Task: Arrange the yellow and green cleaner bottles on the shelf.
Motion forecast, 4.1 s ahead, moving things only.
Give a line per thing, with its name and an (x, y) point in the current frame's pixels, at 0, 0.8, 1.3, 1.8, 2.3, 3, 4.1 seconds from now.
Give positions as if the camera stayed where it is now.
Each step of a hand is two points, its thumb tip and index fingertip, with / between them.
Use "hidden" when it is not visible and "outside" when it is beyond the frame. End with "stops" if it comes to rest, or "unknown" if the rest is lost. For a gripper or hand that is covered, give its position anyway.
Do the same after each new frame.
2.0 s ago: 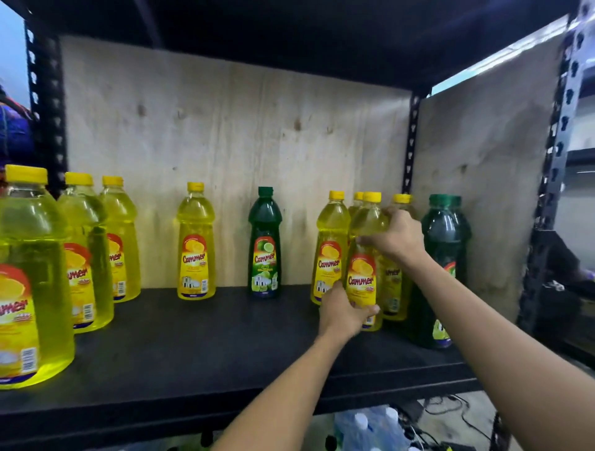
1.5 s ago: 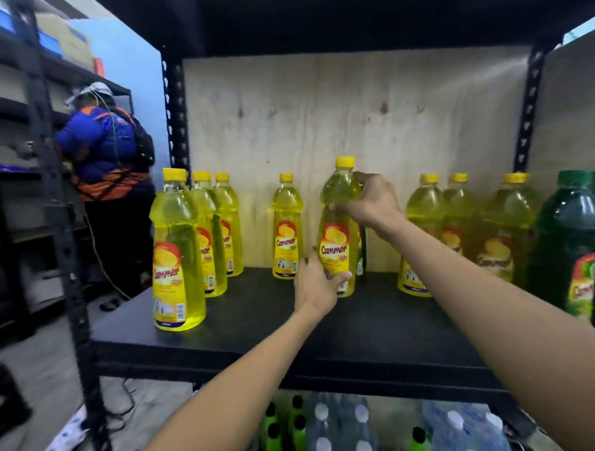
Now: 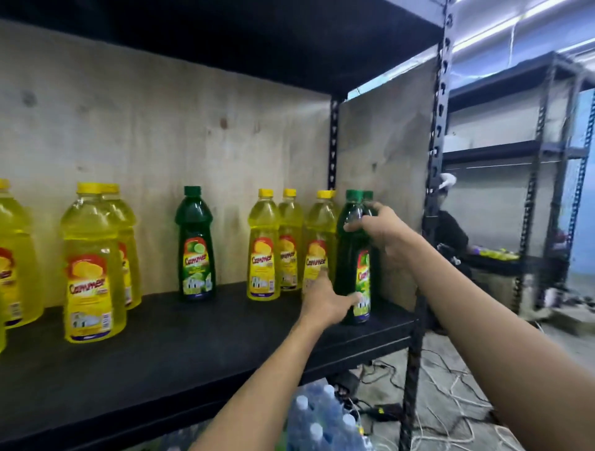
green cleaner bottle: (354, 258) (226, 253) (202, 256) (197, 257) stops
green cleaner bottle: (374, 256) (374, 256) (374, 256) (357, 250) (369, 249) (363, 262) (212, 272)
left hand: (361, 292)/(331, 268) (223, 296)/(205, 275) (200, 298)/(180, 278) (268, 274)/(275, 252) (350, 288)/(341, 265) (370, 284)/(352, 263) (225, 335)/(197, 295)
right hand: (345, 231)/(360, 208) (202, 219)/(236, 199) (175, 225)/(211, 202) (359, 213)/(368, 197) (350, 222)/(376, 210) (348, 259)/(328, 221) (181, 220)/(218, 219)

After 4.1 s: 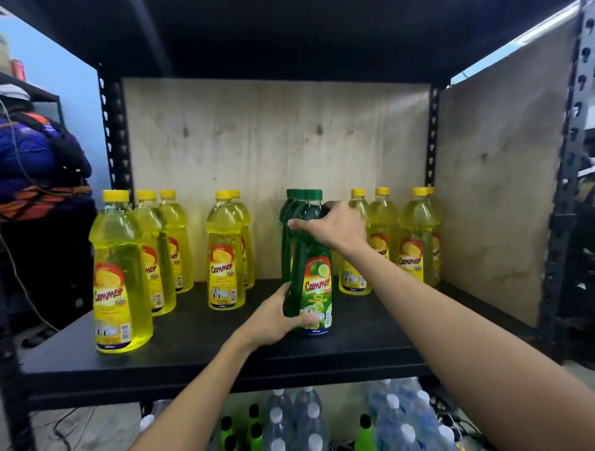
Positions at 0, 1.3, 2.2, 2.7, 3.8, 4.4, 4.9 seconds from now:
yellow cleaner bottle: (416, 242) (420, 242) (225, 259) (219, 266) stops
yellow cleaner bottle: (356, 246) (356, 246) (356, 246) (356, 246) (359, 236) (352, 235) (349, 237)
left hand: (321, 318)/(298, 283) (429, 290)/(399, 265) (241, 306)/(205, 287) (231, 314)/(188, 286) (374, 274)/(342, 262) (363, 268)/(330, 256) (384, 277)/(359, 258)
right hand: (288, 219)/(316, 218) (406, 219)/(436, 194) (205, 231)/(242, 208) (211, 246)/(243, 219) (359, 231)/(373, 217) (377, 255)/(394, 237) (382, 259)/(395, 238)

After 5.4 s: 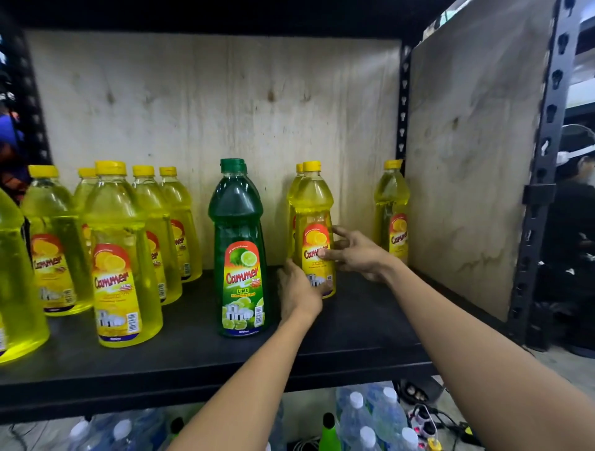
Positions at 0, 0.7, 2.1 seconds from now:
yellow cleaner bottle: (392, 217) (394, 221) (337, 250)
left hand: (329, 283)/(290, 260) (395, 273)/(378, 247) (335, 320)/(320, 284)
right hand: (319, 257)/(326, 230) (395, 217)/(417, 203) (314, 250)/(353, 235)

